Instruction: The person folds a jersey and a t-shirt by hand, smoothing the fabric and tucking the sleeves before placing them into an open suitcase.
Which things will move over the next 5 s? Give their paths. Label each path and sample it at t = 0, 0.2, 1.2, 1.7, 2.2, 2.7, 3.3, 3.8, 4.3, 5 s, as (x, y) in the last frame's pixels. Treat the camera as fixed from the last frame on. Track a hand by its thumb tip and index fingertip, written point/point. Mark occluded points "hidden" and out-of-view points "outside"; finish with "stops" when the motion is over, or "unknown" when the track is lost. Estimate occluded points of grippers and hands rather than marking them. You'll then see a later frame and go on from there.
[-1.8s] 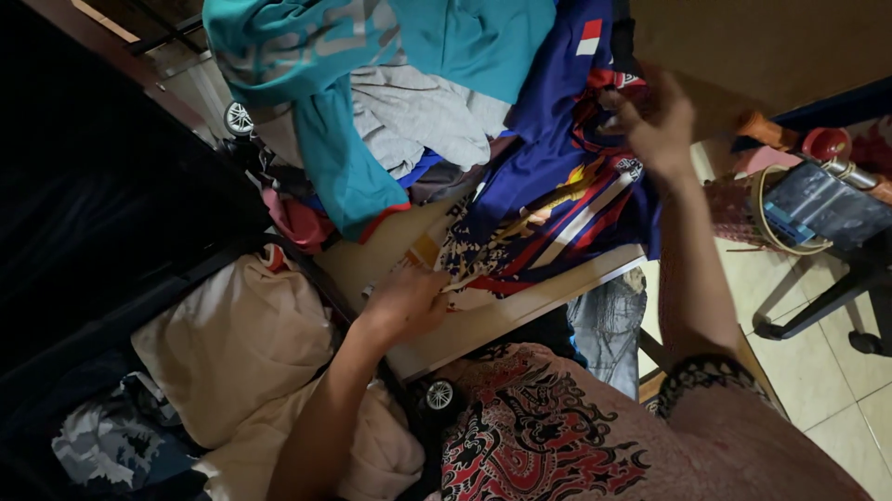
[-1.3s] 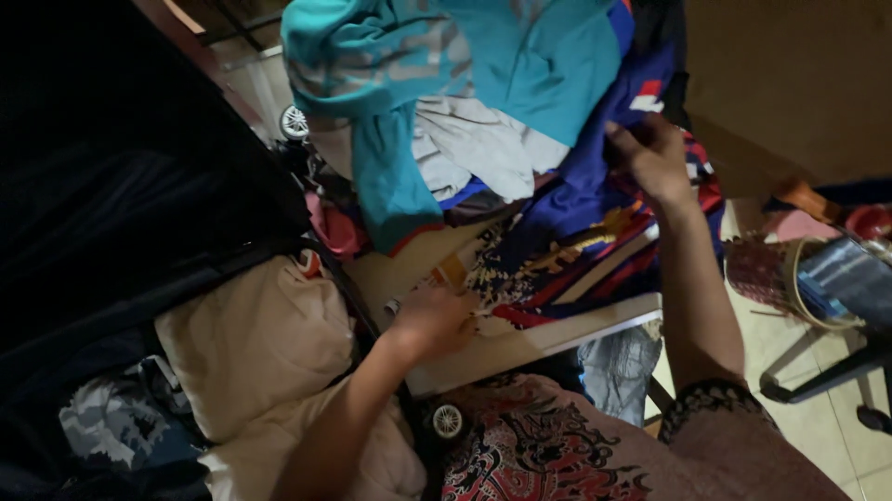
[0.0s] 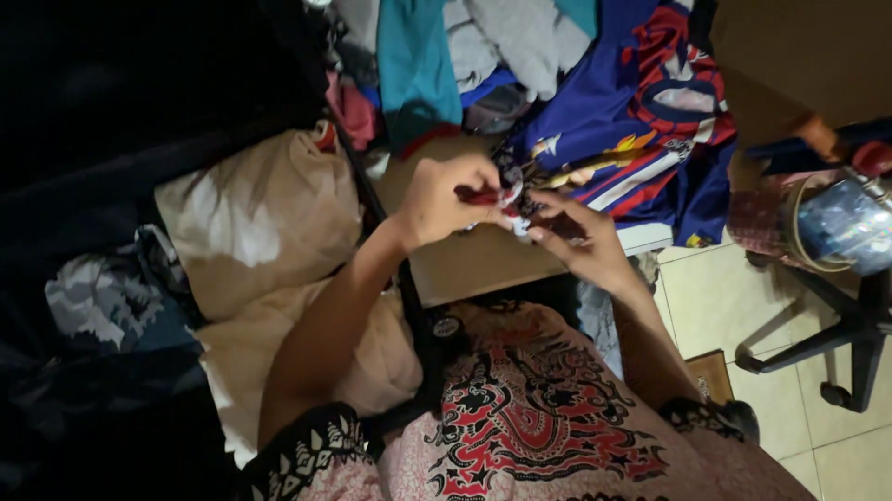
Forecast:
blue and red patterned jersey: (613, 146) (599, 146) (608, 109) (584, 152) (580, 169) (626, 149) (605, 152) (614, 147) (615, 152) (614, 157)
left hand: (506, 219)/(492, 186) (505, 204)/(498, 185) (485, 200)/(493, 186) (387, 150)/(408, 151) (401, 181)/(402, 174) (544, 209)/(544, 210) (587, 215)/(584, 208) (581, 219)/(582, 219) stops
right hand: (532, 235)/(533, 192) (505, 215)/(518, 172) (552, 170)/(556, 155) (550, 242)/(555, 227) (450, 301)/(445, 288) (582, 244)/(603, 224) (708, 143)/(706, 143) (700, 66)/(682, 90) (724, 76)/(724, 85) (718, 66)/(723, 69)

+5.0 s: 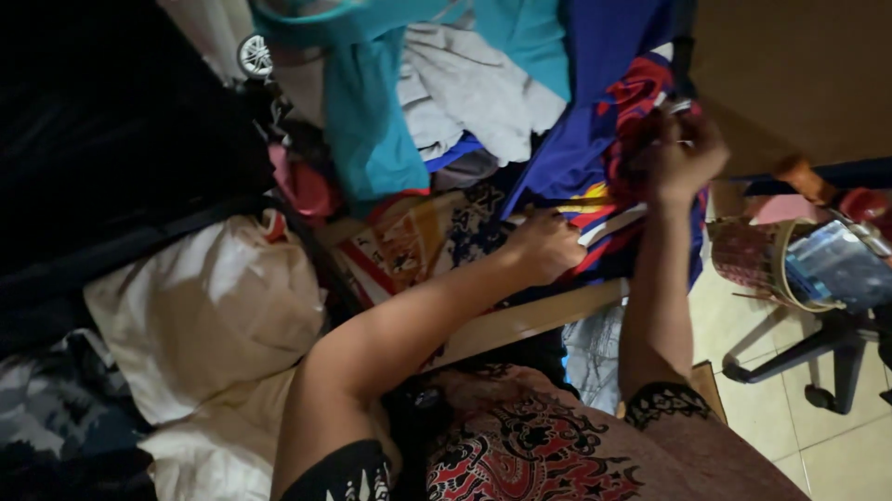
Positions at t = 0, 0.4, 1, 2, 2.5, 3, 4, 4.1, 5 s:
left hand: (558, 256)/(560, 257) (558, 254)/(559, 256) (556, 250)/(561, 252) (555, 241)/(552, 241) (552, 252)/(559, 240) (550, 250)/(561, 237) (541, 244)/(558, 226) stops
right hand: (672, 111)/(676, 113) (765, 78)/(761, 78) (722, 146)/(719, 139) (747, 165)/(766, 171) (685, 279)/(688, 286) (653, 291)/(667, 290) (654, 289)/(714, 294) (653, 289)/(700, 294) (657, 276)/(670, 264)

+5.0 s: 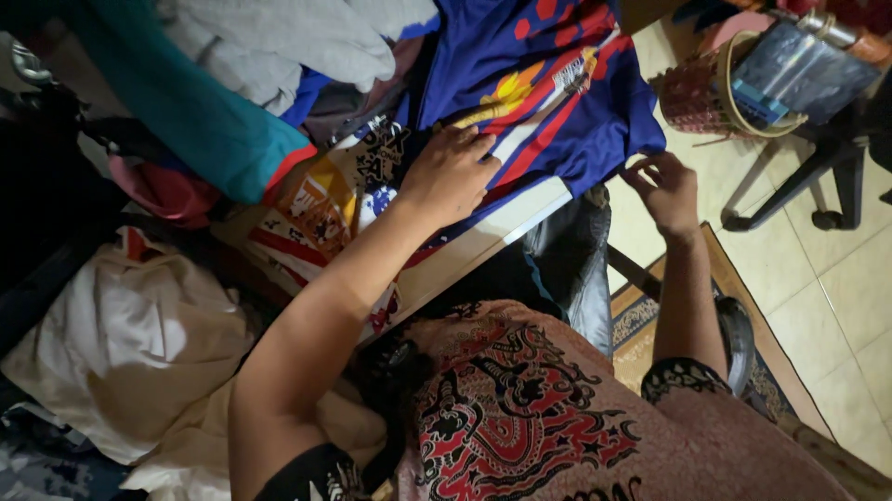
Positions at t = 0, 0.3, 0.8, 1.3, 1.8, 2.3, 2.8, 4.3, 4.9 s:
blue and red patterned jersey: (509, 104) (511, 108) (518, 113) (522, 117) (512, 118) (512, 116) (507, 125) (525, 124) (532, 127)
left hand: (482, 184)/(494, 162) (482, 184)/(493, 164) (486, 187)/(499, 168) (485, 194)/(499, 174) (488, 209)/(495, 191) (492, 195)/(493, 192) (489, 202)/(494, 197) (495, 206)/(507, 186) (499, 205)/(509, 186)
right hand: (623, 176)/(634, 160) (621, 179)/(622, 146) (747, 155)/(756, 165) (683, 165)/(695, 161) (560, 160)/(564, 149) (540, 174)/(541, 159) (544, 172)/(544, 158) (625, 205)/(633, 197) (738, 188)/(716, 165)

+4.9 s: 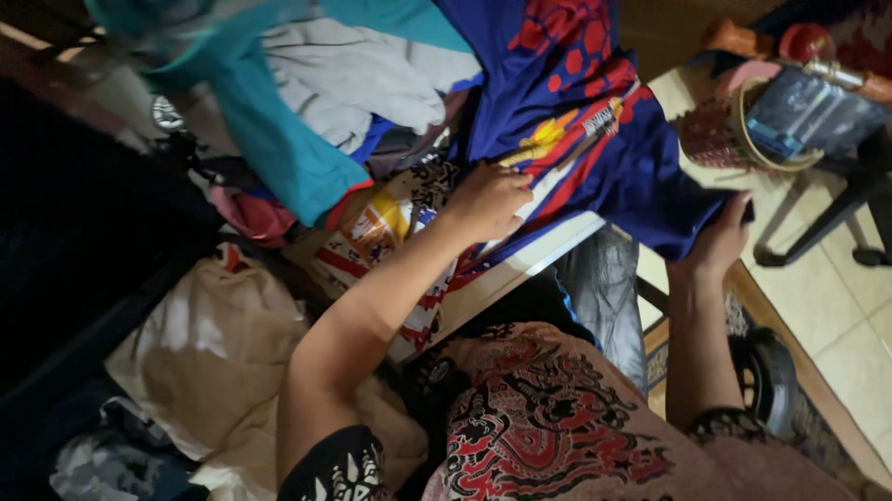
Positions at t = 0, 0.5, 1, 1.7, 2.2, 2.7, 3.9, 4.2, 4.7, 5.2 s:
blue and red patterned jersey: (546, 146) (534, 141) (534, 145) (546, 141) (534, 146) (532, 140) (523, 168) (525, 155) (519, 157) (517, 162)
left hand: (518, 218)/(527, 200) (507, 219)/(512, 205) (511, 217)/(516, 209) (528, 188)/(525, 183) unknown
right hand: (750, 192)/(727, 173) (634, 191)/(622, 182) (612, 184)/(616, 168) (589, 196)/(602, 176) (591, 195)/(600, 179) (591, 188)/(602, 173) (565, 152)/(579, 132) (547, 160)/(568, 137) (560, 176)/(585, 148) (560, 180)/(578, 150)

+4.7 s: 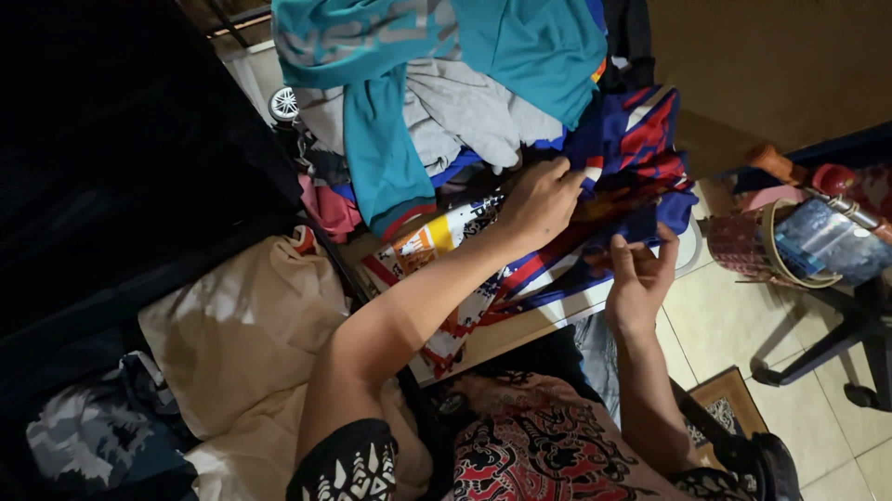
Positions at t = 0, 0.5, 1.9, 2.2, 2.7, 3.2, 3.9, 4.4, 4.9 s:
blue and red patterned jersey: (585, 216) (584, 219) (590, 189) (598, 182) (597, 185) (608, 191) (585, 246) (580, 250) (571, 267)
left hand: (578, 191)/(582, 177) (580, 182)/(578, 178) (601, 226)/(604, 214) (601, 228)/(606, 220) (609, 231)/(615, 223) (602, 233)/(620, 226) (613, 225)/(620, 219) (612, 231)/(621, 224) (590, 246)/(613, 243)
right hand: (620, 241)/(648, 221) (619, 244)/(640, 222) (608, 241)/(606, 235) (605, 243)/(606, 238) (613, 241)/(617, 236) (612, 241)/(615, 235) (612, 240)/(610, 228) (599, 242)/(609, 234) (586, 290)/(589, 287)

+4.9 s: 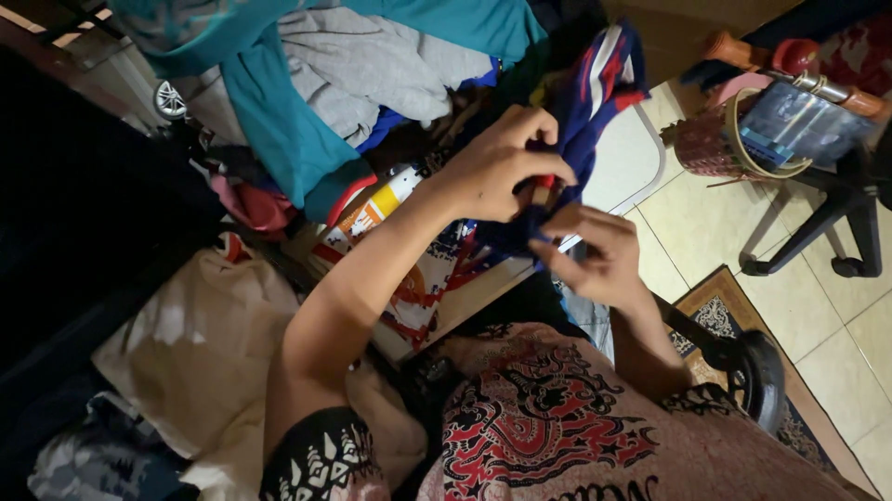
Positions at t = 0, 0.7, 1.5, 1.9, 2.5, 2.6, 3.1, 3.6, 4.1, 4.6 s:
blue and red patterned jersey: (523, 223) (553, 268) (529, 210) (488, 136) (503, 160) (515, 157) (525, 148) (506, 149) (520, 152) (526, 153)
left hand: (539, 196)/(560, 187) (536, 260)/(550, 248) (437, 164)/(442, 132) (384, 65)/(369, 13) unknown
right hand: (541, 244)/(544, 240) (722, 355)/(716, 352) (859, 223)/(856, 214) (832, 162)/(829, 151) (712, 195)/(711, 198) (700, 202)/(699, 206) (665, 199)/(680, 196) (582, 216)/(574, 194) (480, 275)/(461, 267) (480, 291)/(455, 270)

